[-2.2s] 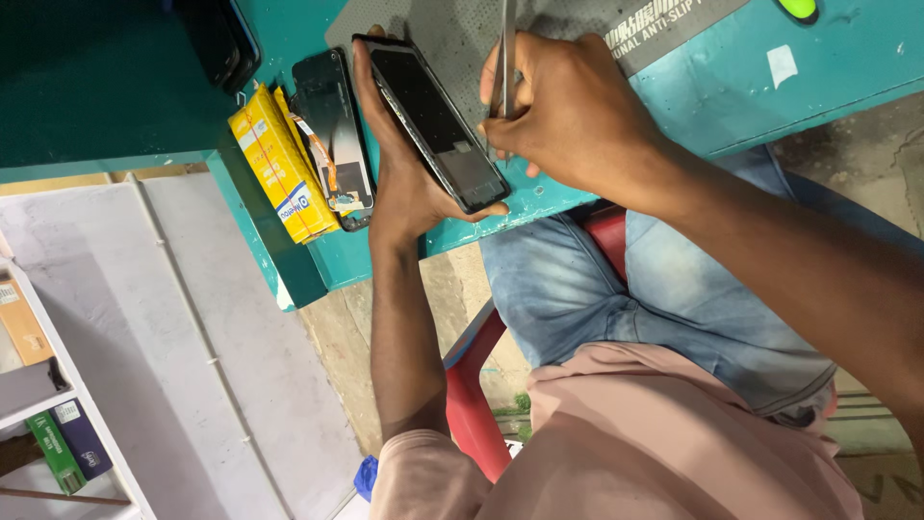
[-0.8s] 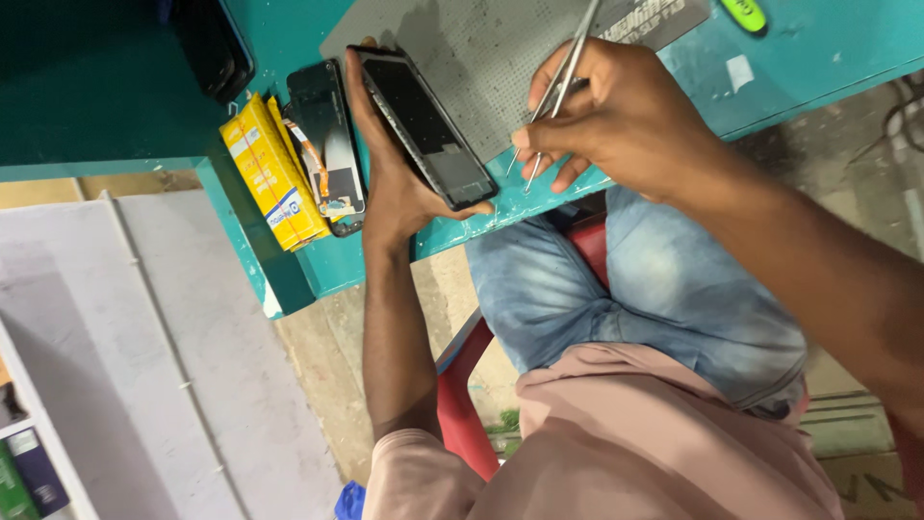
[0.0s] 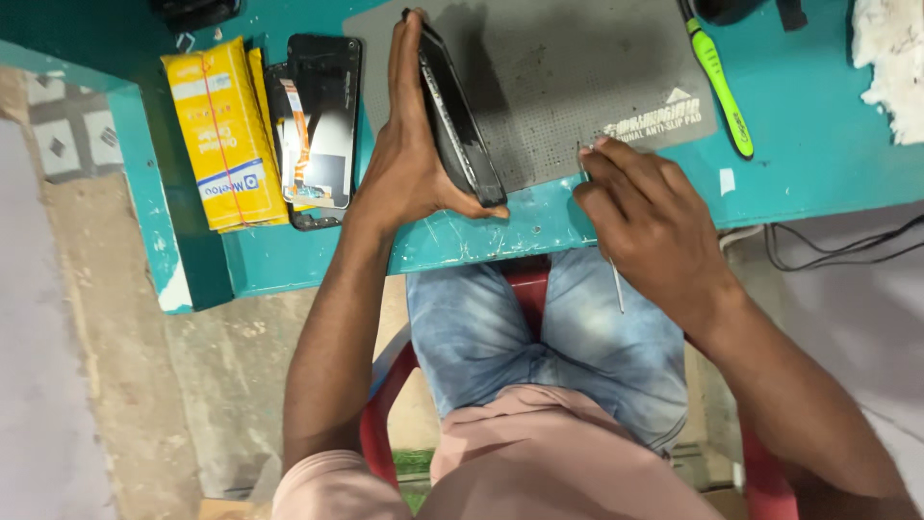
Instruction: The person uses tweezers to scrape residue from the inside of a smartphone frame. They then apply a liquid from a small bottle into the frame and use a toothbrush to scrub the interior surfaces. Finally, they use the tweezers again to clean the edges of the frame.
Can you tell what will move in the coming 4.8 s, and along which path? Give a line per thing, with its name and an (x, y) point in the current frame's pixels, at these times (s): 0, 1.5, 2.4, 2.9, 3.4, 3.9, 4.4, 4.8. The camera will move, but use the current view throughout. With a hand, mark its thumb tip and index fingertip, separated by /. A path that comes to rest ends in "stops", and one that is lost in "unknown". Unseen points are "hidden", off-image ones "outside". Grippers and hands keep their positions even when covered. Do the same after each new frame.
metal tweezers: (612, 267) (569, 47) (532, 36) (527, 34) (540, 22) (538, 29) (538, 34) (537, 42)
left hand: (503, 227)/(403, 21) (494, 238)/(400, 39) (493, 235)/(396, 38) (497, 230)/(394, 31) stops
right hand: (598, 197)/(593, 193) (498, 87)/(528, 56) (480, 76)/(505, 50) (477, 71)/(504, 40) (486, 71)/(508, 41) (485, 75)/(510, 49) (486, 82)/(511, 53) (484, 97)/(506, 67)

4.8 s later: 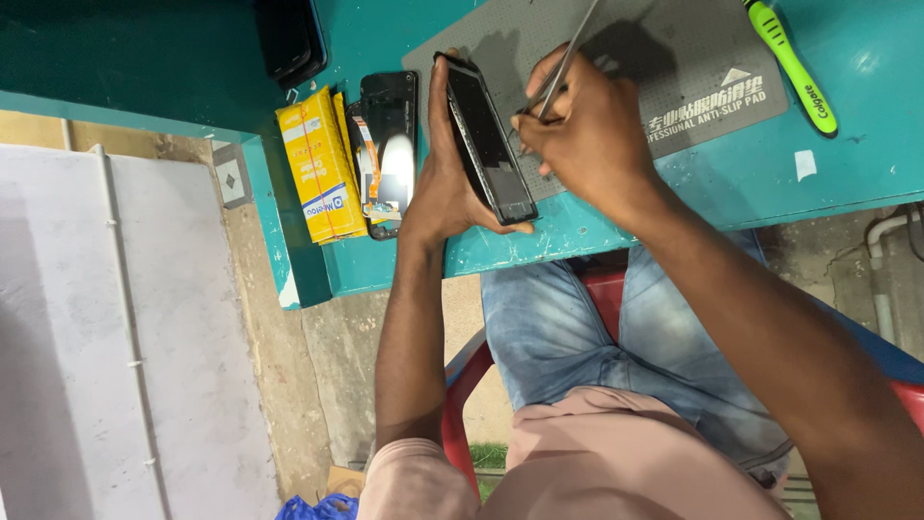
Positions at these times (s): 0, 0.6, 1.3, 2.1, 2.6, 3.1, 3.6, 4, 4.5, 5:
metal tweezers: (563, 65) (573, 69) (577, 86) (594, 129) (602, 138) (605, 140) (605, 140) (620, 146) (627, 180) (687, 125)
left hand: (531, 245)/(435, 65) (534, 248)/(438, 71) (535, 251)/(441, 73) (535, 246)/(439, 72) (535, 242)/(442, 73) (536, 245)/(445, 76) (538, 247)/(446, 74) (535, 249)/(445, 77) (535, 252)/(440, 80) (535, 256)/(443, 87)
right hand: (515, 121)/(534, 92) (518, 114)/(541, 90) (527, 130)/(551, 106) (548, 174)/(570, 151) (555, 193)/(575, 165) (564, 191)/(578, 162) (564, 189)/(576, 163) (572, 182)/(587, 158) (598, 189)/(613, 167) (611, 158)/(642, 131)

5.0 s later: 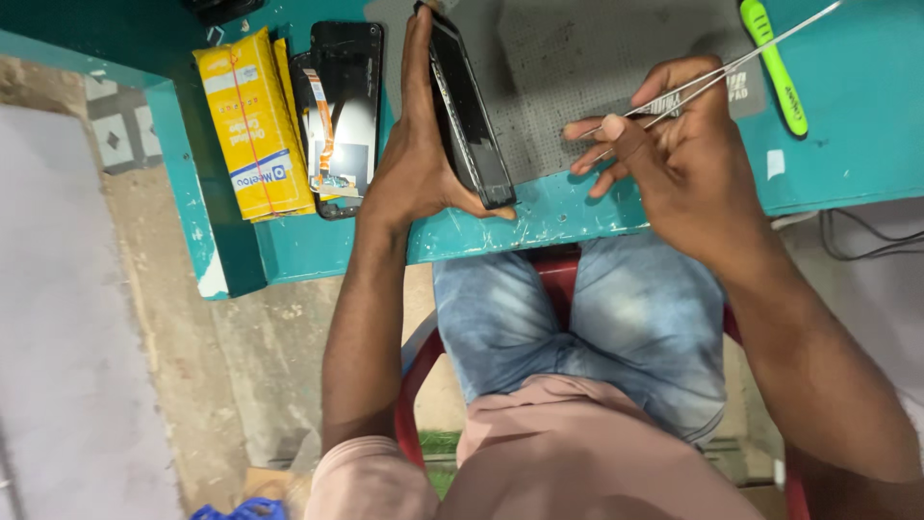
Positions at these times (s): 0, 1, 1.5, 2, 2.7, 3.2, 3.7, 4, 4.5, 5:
black smartphone frame: (468, 107) (469, 118) (461, 115) (449, 96) (449, 91) (444, 98) (427, 162) (426, 163) (458, 112) (460, 112)
metal tweezers: (696, 87) (705, 103) (646, 153) (624, 198) (582, 239) (581, 256) (588, 251) (587, 246) (590, 265) (579, 215)
left hand: (511, 226)/(414, 22) (508, 221)/(414, 41) (505, 225)/(401, 44) (505, 210)/(391, 32) (512, 197)/(392, 23) (491, 167)/(372, 43) (366, 144)/(327, 104) (358, 142)/(340, 100) (518, 204)/(392, 51) (513, 209)/(406, 38)
right hand: (611, 120)/(644, 91) (619, 123)/(649, 85) (569, 172)/(588, 145) (566, 189)/(570, 167) (571, 243)/(568, 212) (582, 271)/(582, 243) (578, 261)/(583, 235) (573, 252)/(580, 226) (579, 278)/(575, 239) (555, 216)/(564, 187)

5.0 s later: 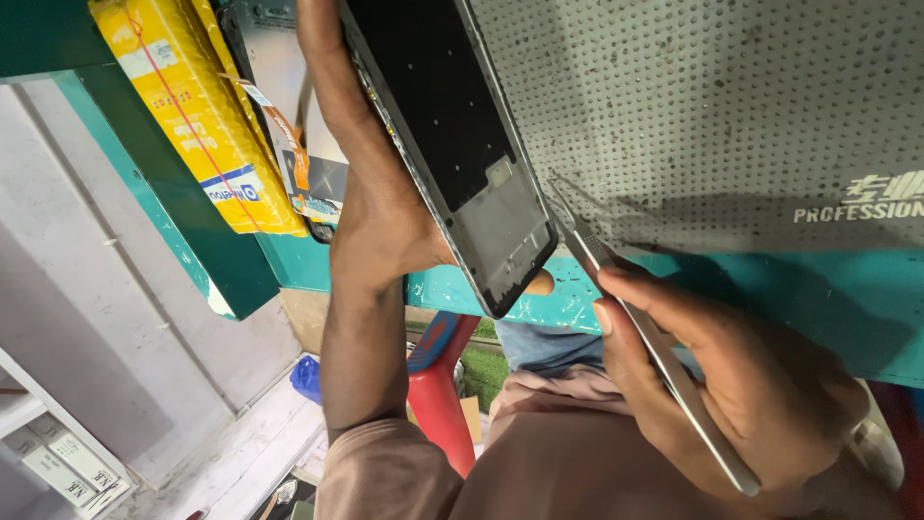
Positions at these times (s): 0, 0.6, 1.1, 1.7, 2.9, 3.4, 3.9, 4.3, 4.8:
black smartphone frame: (448, 133) (452, 134) (452, 128) (455, 128) (438, 121) (447, 117) (479, 104) (464, 37) (491, 41)
metal tweezers: (650, 335) (643, 326) (645, 329) (653, 336) (590, 237) (567, 238) (595, 294) (558, 337) (518, 420)
left hand: (546, 274)/outside (545, 280)/(319, 15) (546, 280)/outside (547, 286)/outside (555, 282)/outside (550, 265)/outside (561, 235)/outside (585, 198)/outside (628, 221)/outside
right hand: (610, 314)/(634, 278) (597, 302)/(619, 255) (597, 297)/(616, 249) (591, 287)/(620, 243) (537, 211)/(564, 159) (532, 202)/(553, 148) (565, 171)/(584, 107) (612, 111)/(604, 19) (724, 101)/outside

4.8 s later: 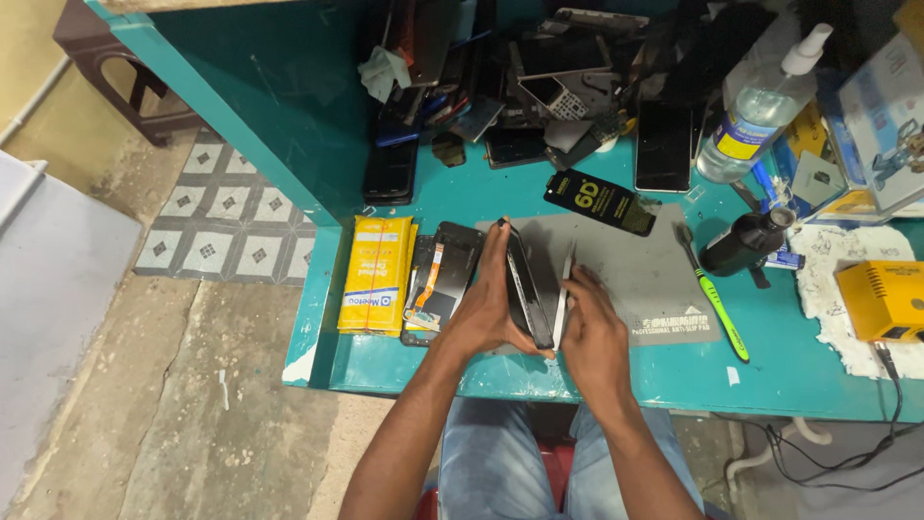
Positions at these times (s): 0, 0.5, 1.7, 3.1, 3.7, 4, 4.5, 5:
black smartphone frame: (528, 285) (521, 280) (528, 282) (520, 328) (499, 324) (490, 327) (494, 325) (499, 330)
metal tweezers: (563, 299) (577, 251) stops
green Colgate toothbrush: (713, 295) (712, 269) (667, 288) hidden (680, 345) (675, 343) (680, 342) (685, 346)
left hand: (548, 361)/(498, 225) (544, 365)/(485, 212) (553, 383)/(496, 222) (530, 296)/(553, 257) (450, 307)/(548, 264) (447, 310)/(556, 269) (436, 316)/(560, 274) (426, 317)/(565, 277)
right hand: (576, 304)/(567, 278) (699, 284)/(711, 267) (605, 285)/(591, 270) (609, 329)/(625, 312) (612, 325)/(611, 322) (602, 325)/(607, 326) (601, 326)/(610, 328) (602, 324)/(613, 331)

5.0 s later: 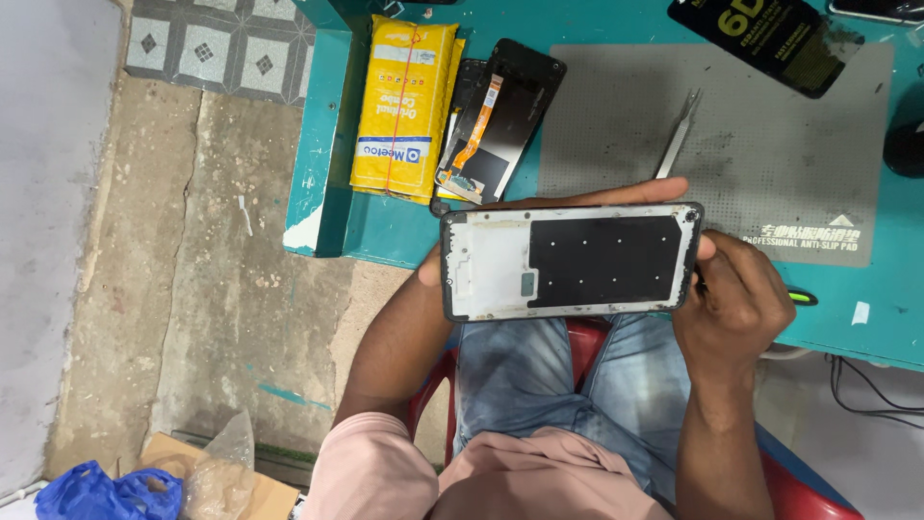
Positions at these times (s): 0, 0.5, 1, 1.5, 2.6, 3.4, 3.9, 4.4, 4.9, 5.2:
black smartphone frame: (570, 261) (567, 264) (570, 260) (582, 260) (584, 226) (671, 189) (620, 227) (571, 231) (566, 234) (556, 234)
metal tweezers: (677, 139) (677, 139) (677, 139) (677, 139) (677, 139) (677, 139) (677, 139) (677, 139) (738, 136) (771, 180)
green Colgate toothbrush: (798, 298) (797, 295) (795, 293) (805, 302) (909, 271) stops
left hand: (475, 248)/(672, 185) (562, 221)/(661, 198) (485, 228)/(652, 172) (451, 202)/(604, 111) (452, 235)/(679, 142) (617, 297)/(562, 68) (629, 306)/(628, 138) (579, 347)/(548, 132) (568, 339)/(556, 145) (557, 343)/(545, 141)
right hand: (682, 243)/(694, 254) (682, 251)/(692, 249) (692, 244)/(692, 246) (696, 241)/(700, 247) (722, 231)/(779, 183) (708, 288)/(737, 278) (625, 307)/(653, 288) (699, 243)/(678, 189) (738, 214)/(712, 185) (798, 214)/(811, 196)

